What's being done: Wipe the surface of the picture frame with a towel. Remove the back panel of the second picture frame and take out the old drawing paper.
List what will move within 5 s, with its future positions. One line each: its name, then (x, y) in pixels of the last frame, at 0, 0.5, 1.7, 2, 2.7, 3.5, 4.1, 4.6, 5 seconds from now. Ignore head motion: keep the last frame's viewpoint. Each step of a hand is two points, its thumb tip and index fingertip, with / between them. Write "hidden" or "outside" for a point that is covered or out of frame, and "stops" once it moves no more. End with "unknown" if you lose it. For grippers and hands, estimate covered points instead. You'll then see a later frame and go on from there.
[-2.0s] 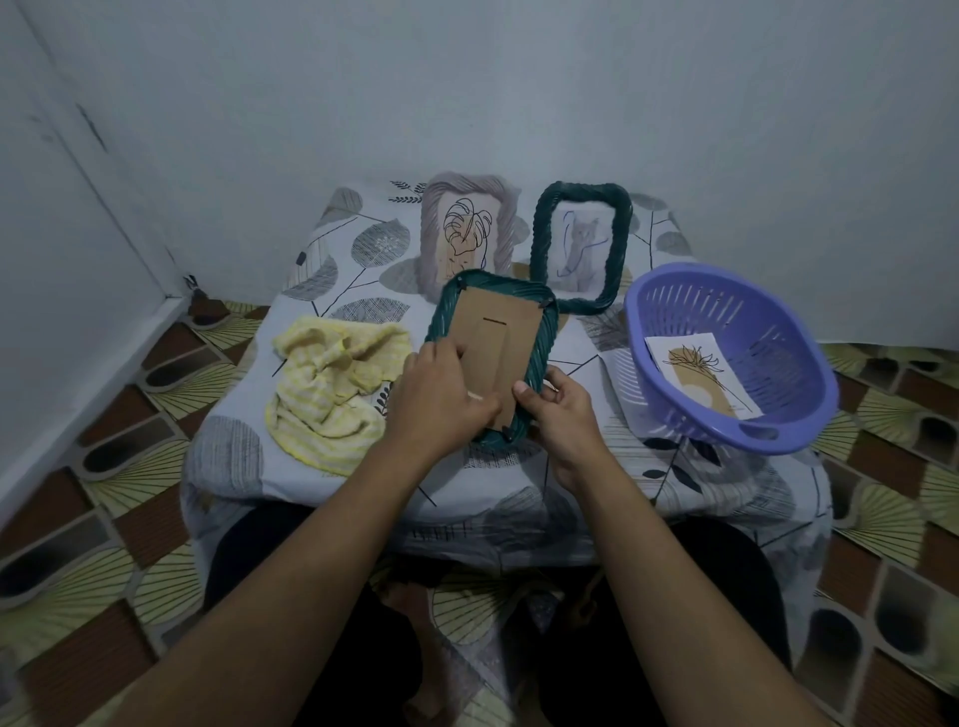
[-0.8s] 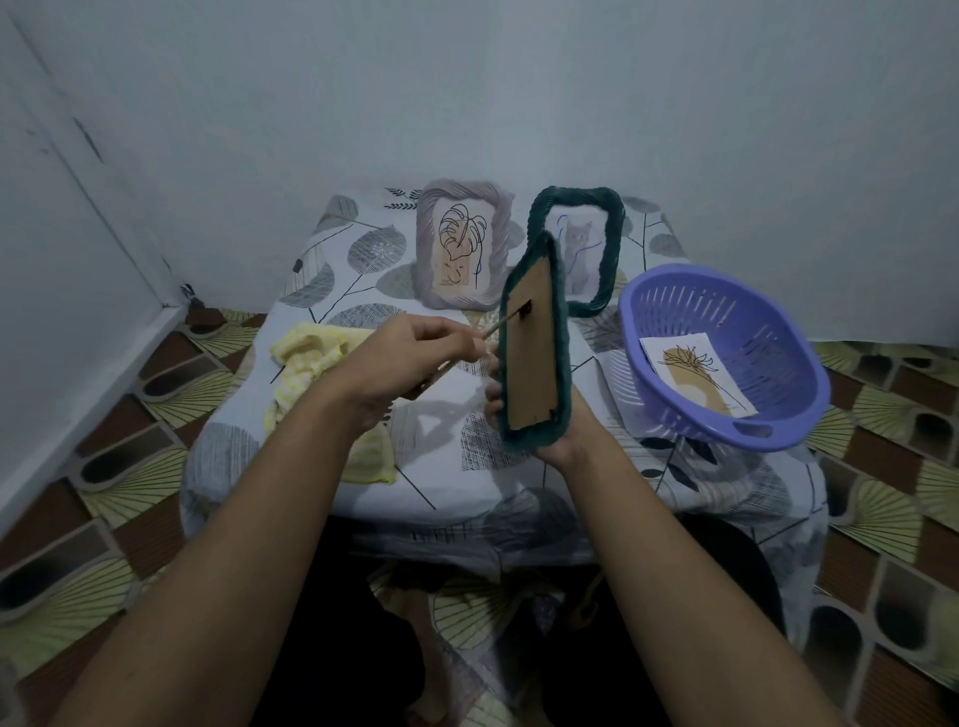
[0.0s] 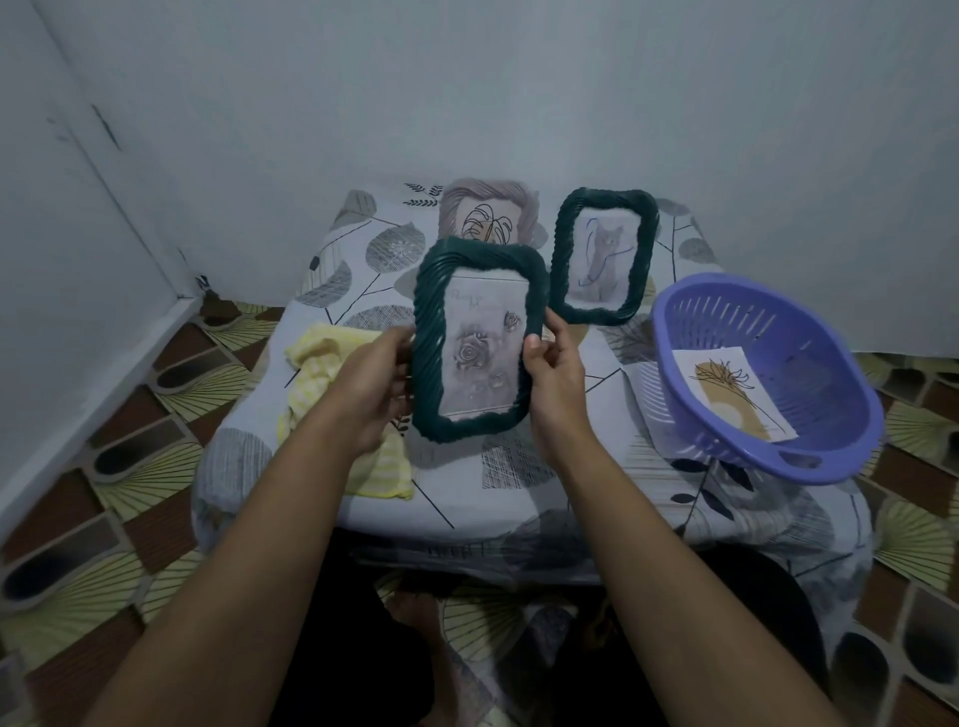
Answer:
green picture frame with dog picture: (479, 339) (421, 256) (377, 234) stops
grey-pink picture frame: (489, 214) (489, 214) (489, 214) (489, 214) (489, 214) (489, 244) (515, 309) (528, 322) (544, 334)
paper with leaf line drawing: (489, 222) (489, 222) (489, 222) (489, 222) (489, 222) (488, 247) (515, 310) hidden hidden
left hand: (419, 333)/(433, 360) (350, 229)/(388, 240) (319, 214)/(367, 229) (306, 210)/(350, 231) (411, 252)/(411, 237) (468, 274)/(457, 242) (463, 328)/(457, 311) (498, 352)/(509, 331) (528, 384)/(530, 363)
right hand: (525, 338)/(531, 309) (462, 292)/(481, 240) (396, 282)/(407, 239) (391, 281)/(405, 248) (477, 270)/(480, 247) (497, 299)/(511, 274) (553, 359)/(546, 333) (562, 306)/(551, 313) (563, 325)/(558, 333)

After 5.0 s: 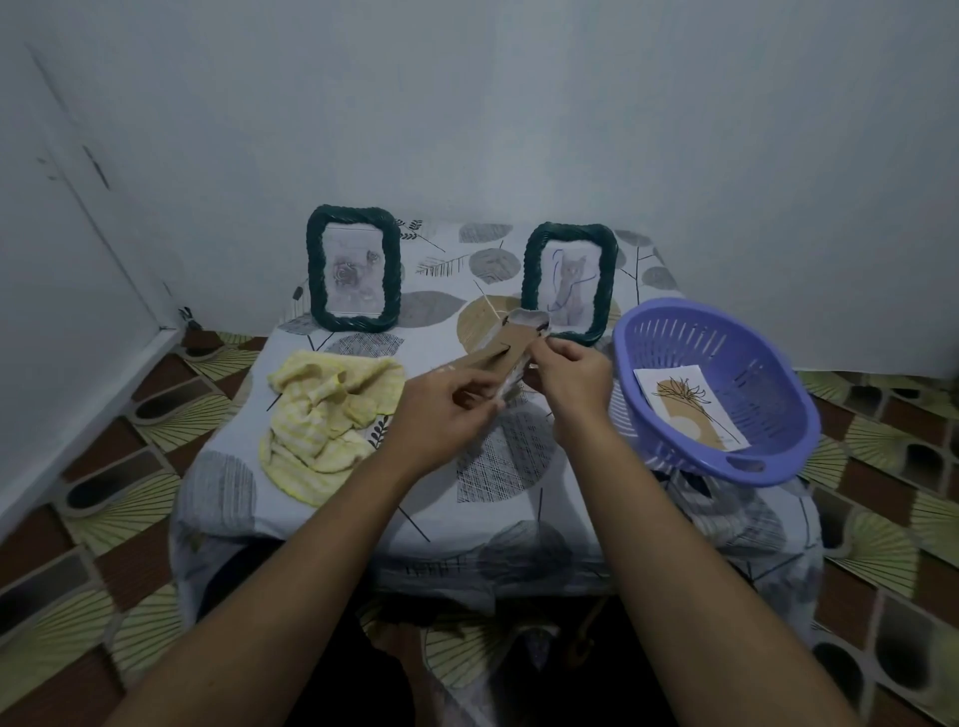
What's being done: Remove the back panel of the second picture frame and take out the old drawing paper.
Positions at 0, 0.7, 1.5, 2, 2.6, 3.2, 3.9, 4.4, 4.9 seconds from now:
grey-pink picture frame: (509, 354) (492, 400) (501, 425) stops
brown cardboard back panel: (502, 354) (489, 398) (499, 422) stops
left hand: (496, 400)/(498, 380) (457, 355)/(458, 394) (494, 430)/(464, 420) (497, 428)/(460, 421) (466, 382)/(452, 357) (462, 370)/(462, 373) (481, 403)/(436, 366) (486, 417)/(439, 375) (486, 417)/(439, 376)
right hand: (528, 345)/(523, 353) (556, 348)/(550, 357) (505, 424)/(561, 387) (514, 419)/(539, 376) (512, 422)/(518, 385) (514, 423)/(518, 385) (512, 422)/(518, 385) (528, 389)/(523, 377) (536, 374)/(539, 374)

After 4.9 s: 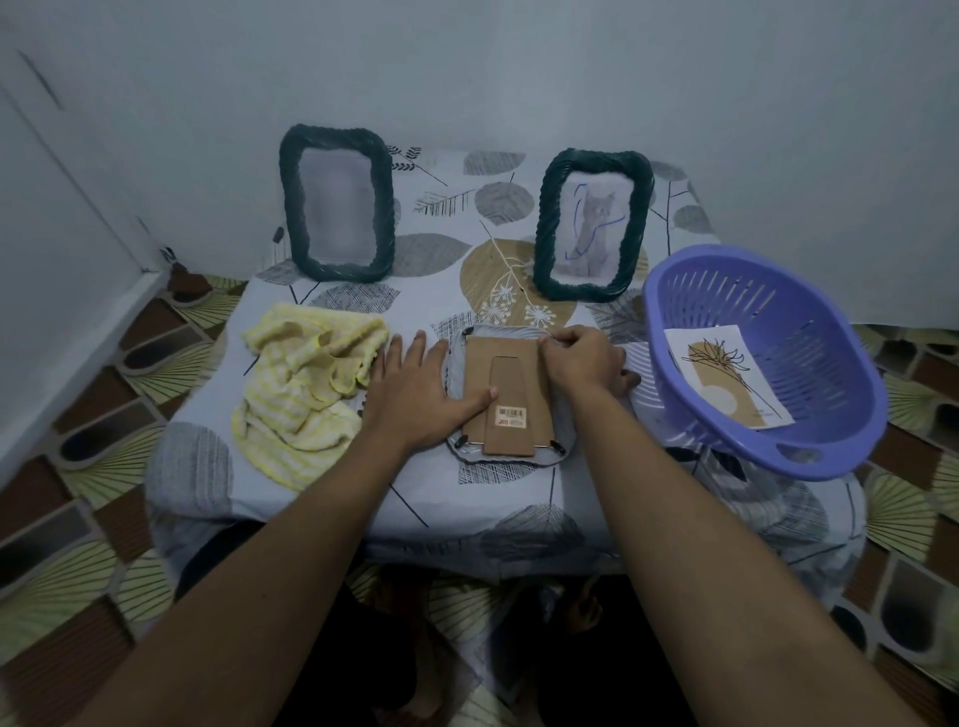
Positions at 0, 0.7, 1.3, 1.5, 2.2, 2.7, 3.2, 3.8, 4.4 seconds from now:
grey-pink picture frame: (506, 394) (509, 399) (530, 401) (537, 407) stops
left hand: (493, 386)/(439, 336) (493, 386)/(440, 336) (511, 382)/(463, 335) (510, 396)/(493, 377) (508, 462)/(496, 449) (511, 386)/(467, 342) (519, 396)/(462, 346) stops
right hand: (550, 335)/(554, 334) (553, 347)/(556, 326) (545, 386)/(543, 356) (546, 387)/(541, 355) (545, 386)/(541, 354) (545, 387)/(540, 355) (545, 390)/(537, 358) (562, 436)/(584, 411) (579, 425)/(588, 413)

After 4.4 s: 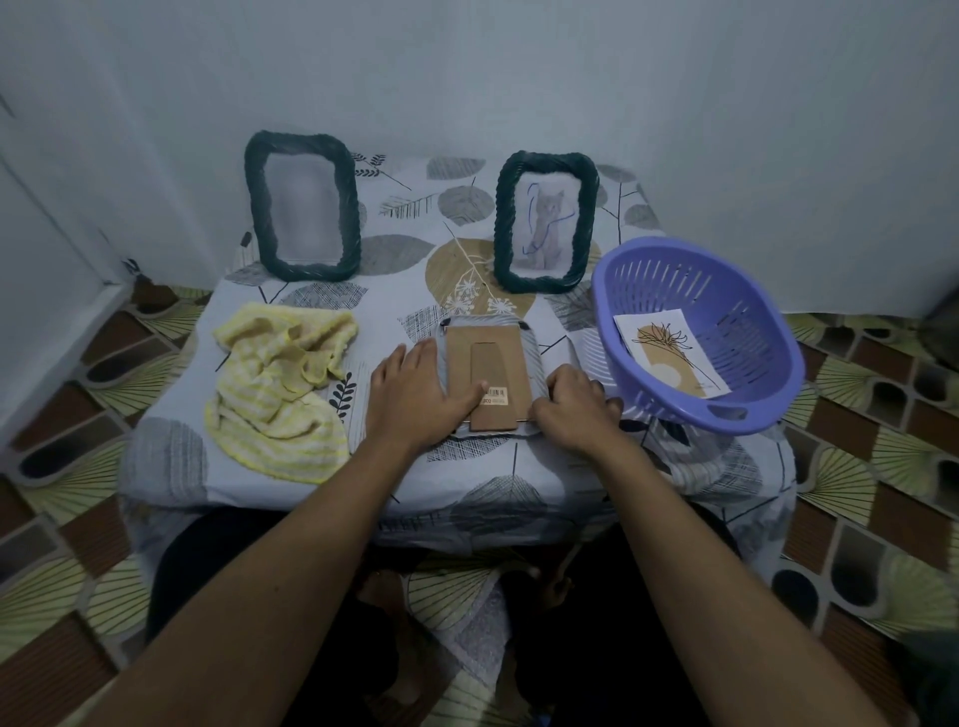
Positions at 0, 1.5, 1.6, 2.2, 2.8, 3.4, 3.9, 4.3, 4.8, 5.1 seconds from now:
grey-pink picture frame: (489, 376) (495, 380) (495, 380) (495, 380) (495, 380) (495, 380) (502, 370) (507, 372) (518, 366) (518, 366)
brown cardboard back panel: (489, 376) (497, 371) (495, 366) (463, 342) (392, 375) (405, 371) (381, 376) stops
paper with leaf line drawing: hidden hidden hidden (473, 372) (473, 372) (473, 372) (503, 362) (509, 362) (521, 345) (549, 332)
left hand: (483, 378)/(427, 336) (472, 359)/(458, 357) (471, 357)/(459, 361) (437, 336)/(423, 339) (370, 376)/(352, 367) (397, 369)/(404, 353) (490, 356)/(465, 325) (497, 365)/(470, 330) (474, 334)/(476, 282) (498, 322)/(488, 290)
right hand: (538, 402)/(547, 392) (530, 367)/(527, 360) (529, 362)/(526, 351) (493, 339)/(494, 321) (412, 392)/(423, 394) (449, 372)/(441, 359) (531, 374)/(529, 348) (530, 378)/(530, 348) (534, 370)/(524, 346) (599, 338)/(600, 305)

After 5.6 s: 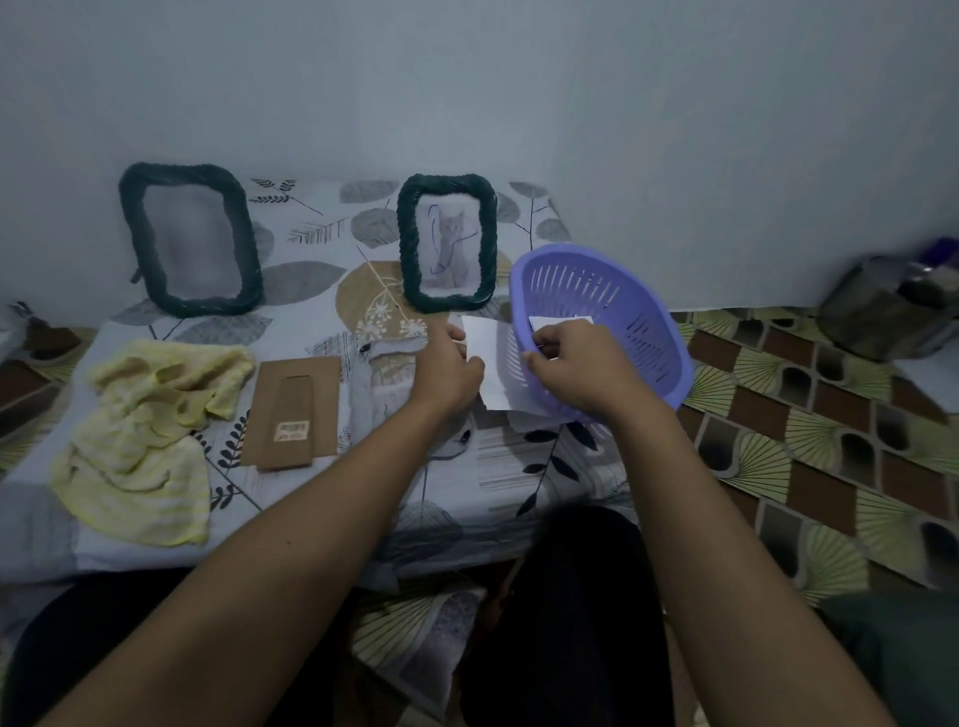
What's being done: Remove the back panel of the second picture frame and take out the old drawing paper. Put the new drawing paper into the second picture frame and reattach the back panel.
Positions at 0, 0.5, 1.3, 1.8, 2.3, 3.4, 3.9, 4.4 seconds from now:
paper with leaf line drawing: (501, 364) (529, 404) (467, 378) stops
paper with ochre flower drawing: (563, 324) (563, 324) (561, 343) (549, 340) (477, 297) (403, 399) stops
left hand: (471, 358)/(458, 339) (483, 372)/(495, 369) (501, 341)/(497, 348) (503, 342)/(498, 347) (430, 347)/(432, 350) (384, 406)/(365, 396) (386, 398)/(365, 388) (382, 395)/(366, 389)
right hand: (530, 351)/(536, 363) (508, 365)/(516, 373) (557, 383)/(567, 372) (552, 381)/(572, 370) (501, 327)/(508, 331) (434, 405)/(444, 384) (439, 399)/(454, 381) (439, 397)/(453, 379)

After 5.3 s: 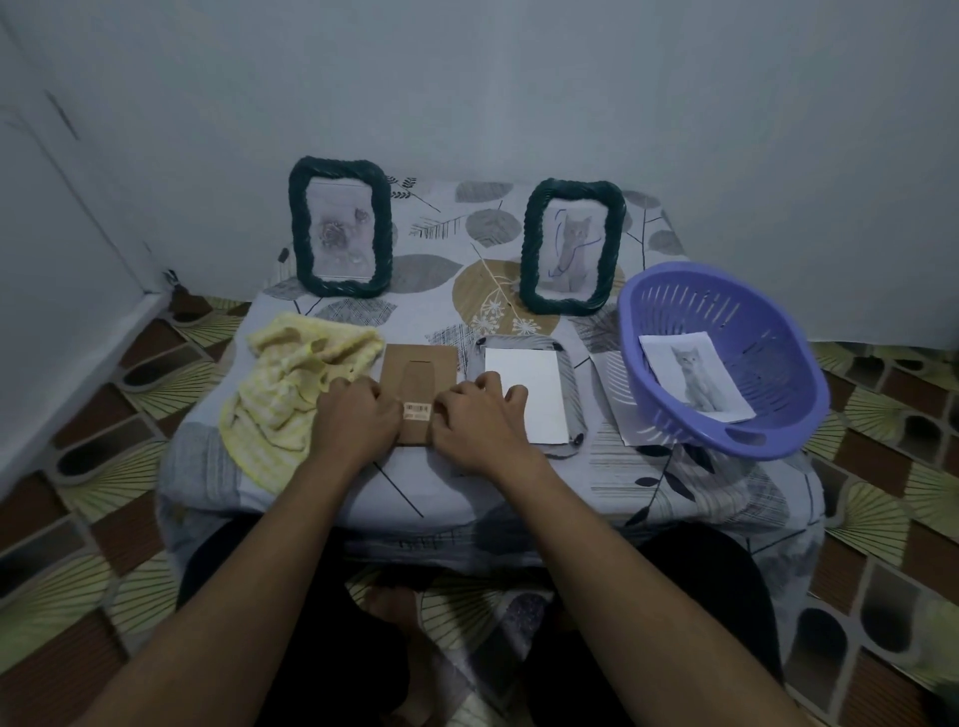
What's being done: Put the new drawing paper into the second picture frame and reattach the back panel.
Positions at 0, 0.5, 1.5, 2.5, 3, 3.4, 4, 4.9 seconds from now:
grey-pink picture frame: (529, 393) (529, 393) (529, 393) (529, 393) (529, 393) (526, 395) (510, 401) (511, 401)
brown cardboard back panel: (418, 390) (416, 369) (530, 386) (525, 394) (463, 364) (426, 374) (433, 371) (427, 366)
paper with ochre flower drawing: (529, 390) (529, 390) (529, 390) (529, 390) (529, 390) (522, 396) (507, 400) (511, 398)
left hand: (393, 399)/(377, 402) (379, 369)/(381, 358) (500, 387)/(488, 378) (490, 392)/(482, 385) (428, 360)/(423, 355) (409, 361)/(385, 364) (431, 387)/(417, 371) (466, 393)/(467, 408)
right hand: (438, 407)/(445, 412) (441, 395)/(439, 394) (593, 415)/(564, 387) (600, 420)/(564, 395) (567, 405)/(539, 376) (564, 403)/(564, 384) (567, 410)/(553, 397) (562, 407)/(547, 398)

